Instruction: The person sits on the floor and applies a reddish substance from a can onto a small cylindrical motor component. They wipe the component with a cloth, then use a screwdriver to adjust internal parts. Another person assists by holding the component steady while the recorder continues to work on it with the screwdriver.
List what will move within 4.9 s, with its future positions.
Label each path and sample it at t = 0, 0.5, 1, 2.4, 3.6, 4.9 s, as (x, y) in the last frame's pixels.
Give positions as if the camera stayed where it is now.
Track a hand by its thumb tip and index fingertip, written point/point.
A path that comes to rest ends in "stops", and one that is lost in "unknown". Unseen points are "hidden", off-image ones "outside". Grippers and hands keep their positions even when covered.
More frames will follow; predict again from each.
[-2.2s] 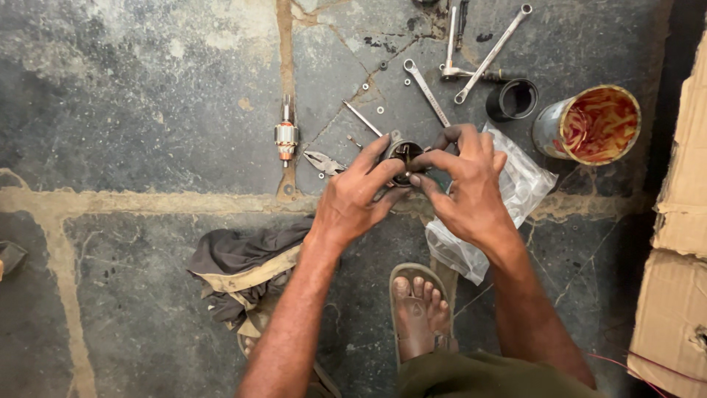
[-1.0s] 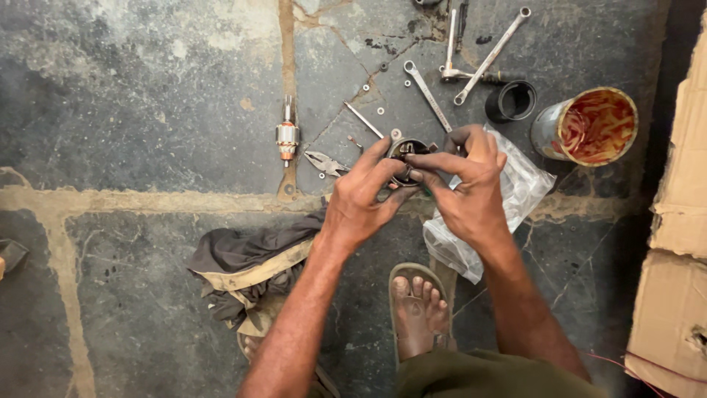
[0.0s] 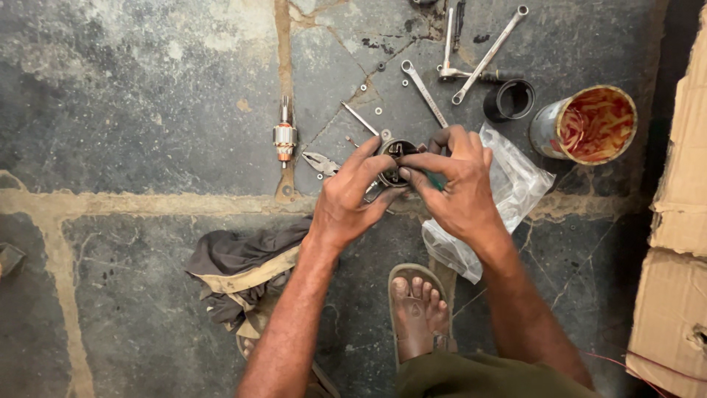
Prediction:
round metal motor end cap with brushes: (399, 161) (398, 163) (396, 158) (393, 157) (370, 146) (346, 150)
left hand: (396, 193)/(387, 157) (393, 193)/(385, 154) (387, 185)/(383, 148) (386, 190)/(384, 157) (377, 168)/(369, 149) (348, 160)/(316, 94)
right hand: (403, 178)/(402, 161) (403, 201)/(402, 164) (395, 198)/(403, 154) (402, 190)/(397, 164) (376, 161)/(386, 135) (362, 148)/(342, 113)

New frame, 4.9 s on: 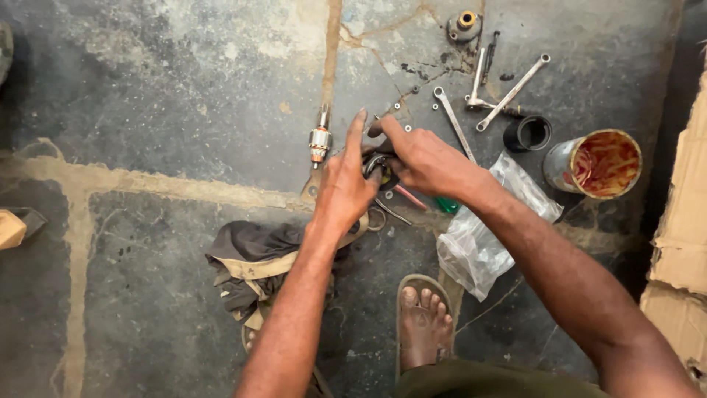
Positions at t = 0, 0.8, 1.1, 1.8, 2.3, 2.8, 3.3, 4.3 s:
round metal motor end cap with brushes: (377, 161) (339, 152) (328, 146) (311, 144) (321, 146) (333, 151) (329, 159) (320, 159)
pliers with a worn red handle: (389, 197) (389, 197) (349, 186) (262, 156) (267, 153) (274, 167) (274, 174) (235, 132)
left hand: (376, 171)/(358, 107) (333, 150)/(323, 138) (321, 146)/(310, 133) (307, 143)/(294, 127) (314, 144)/(302, 127) (330, 150)/(318, 133) (323, 158)/(311, 144) (316, 158)/(308, 149)
right hand: (392, 161)/(380, 127) (382, 203)/(389, 178) (389, 201)/(389, 175) (393, 88)/(380, 61) (380, 99)/(365, 58) (360, 108)/(372, 88) (325, 111)/(320, 92) (258, 155)/(251, 101)

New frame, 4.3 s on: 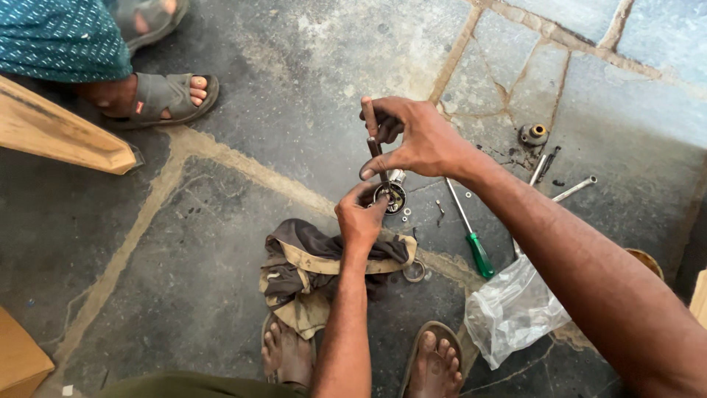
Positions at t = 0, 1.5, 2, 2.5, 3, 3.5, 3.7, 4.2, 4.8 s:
round metal motor end cap with brushes: (388, 198) (362, 193) (352, 197) (352, 195) (355, 195) (356, 196) stops
pliers with a worn red handle: (376, 149) (334, 144) stops
left hand: (385, 196)/(380, 187) (360, 189)/(350, 179) (352, 190)/(341, 181) (366, 201)/(345, 188) (368, 207)/(344, 187) (370, 207)/(341, 185) (371, 207)/(344, 191) (368, 211)/(354, 196) (370, 210)/(353, 195)
right hand: (366, 173)/(375, 134) (402, 181)/(404, 139) (486, 196)/(473, 188) (477, 213)/(471, 201) (468, 222)/(464, 212) (457, 205)/(460, 198) (411, 198)/(407, 190) (376, 193)/(373, 191) (368, 200)/(368, 194)

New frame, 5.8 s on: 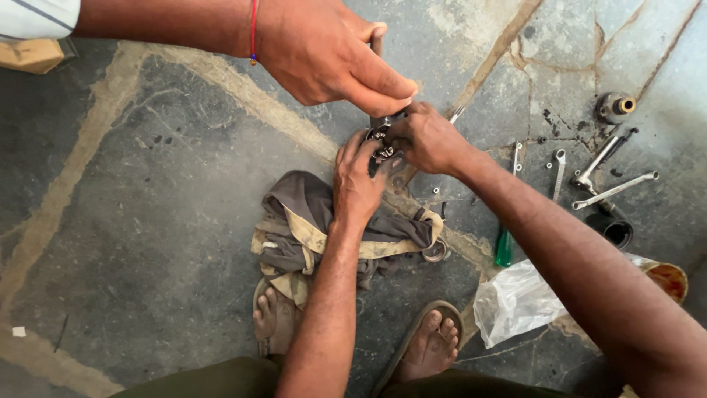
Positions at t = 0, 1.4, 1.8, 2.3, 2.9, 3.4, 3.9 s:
right hand: (395, 148)/(386, 143) (382, 171)/(384, 152) (404, 150)/(391, 141) (401, 150)/(393, 137) (398, 159)/(392, 148) (397, 146)/(388, 134) (397, 145)/(394, 136)

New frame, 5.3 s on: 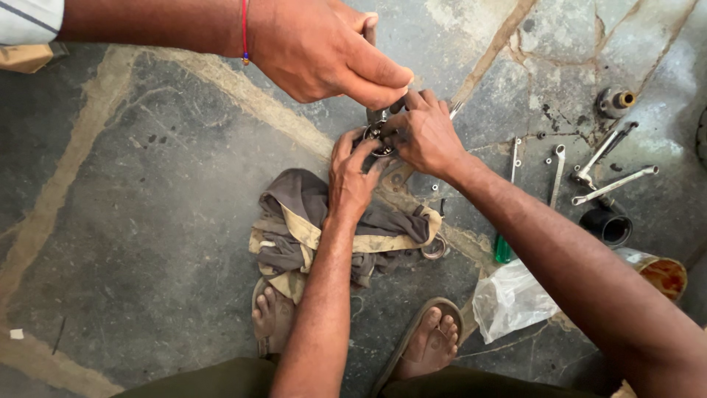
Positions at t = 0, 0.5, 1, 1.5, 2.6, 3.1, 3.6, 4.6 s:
motor armature with copper windings: (453, 114) (453, 114) (453, 114) (453, 114) (453, 114) (443, 132) (441, 117) (401, 139)
right hand: (395, 143)/(384, 132) (390, 143)/(377, 133) (390, 145)/(378, 139) (391, 143)/(379, 138) (394, 161)/(378, 145) (413, 133)/(400, 123) (433, 120)/(464, 86) (388, 146)/(386, 123)

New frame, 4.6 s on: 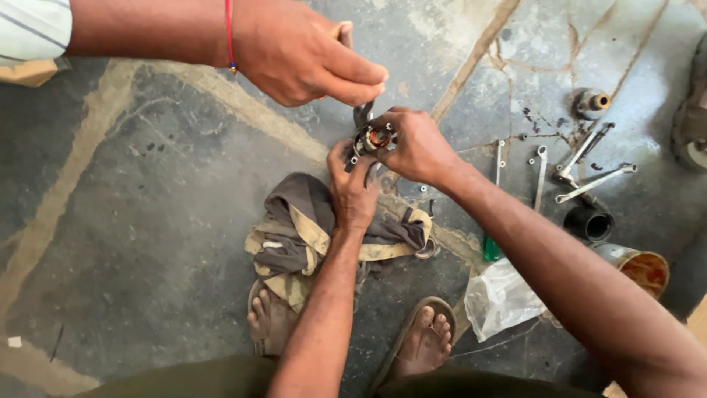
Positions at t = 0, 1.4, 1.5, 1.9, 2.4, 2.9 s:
round metal motor end cap with brushes: (369, 144) (407, 140) (417, 140) (485, 114) (481, 126) (473, 124)
motor armature with copper windings: (379, 137) (433, 153) (447, 155) (532, 147) (533, 164) (536, 175)
left hand: (374, 169)/(367, 152) (424, 159)/(397, 124) (436, 158)/(409, 115) (498, 154)/(488, 76) (513, 172)/(492, 92) (502, 169)/(482, 91)
right hand: (377, 150)/(374, 129) (434, 165)/(437, 133) (445, 165)/(452, 132) (500, 148)/(517, 137) (490, 159)/(515, 135) (493, 203)/(519, 121)

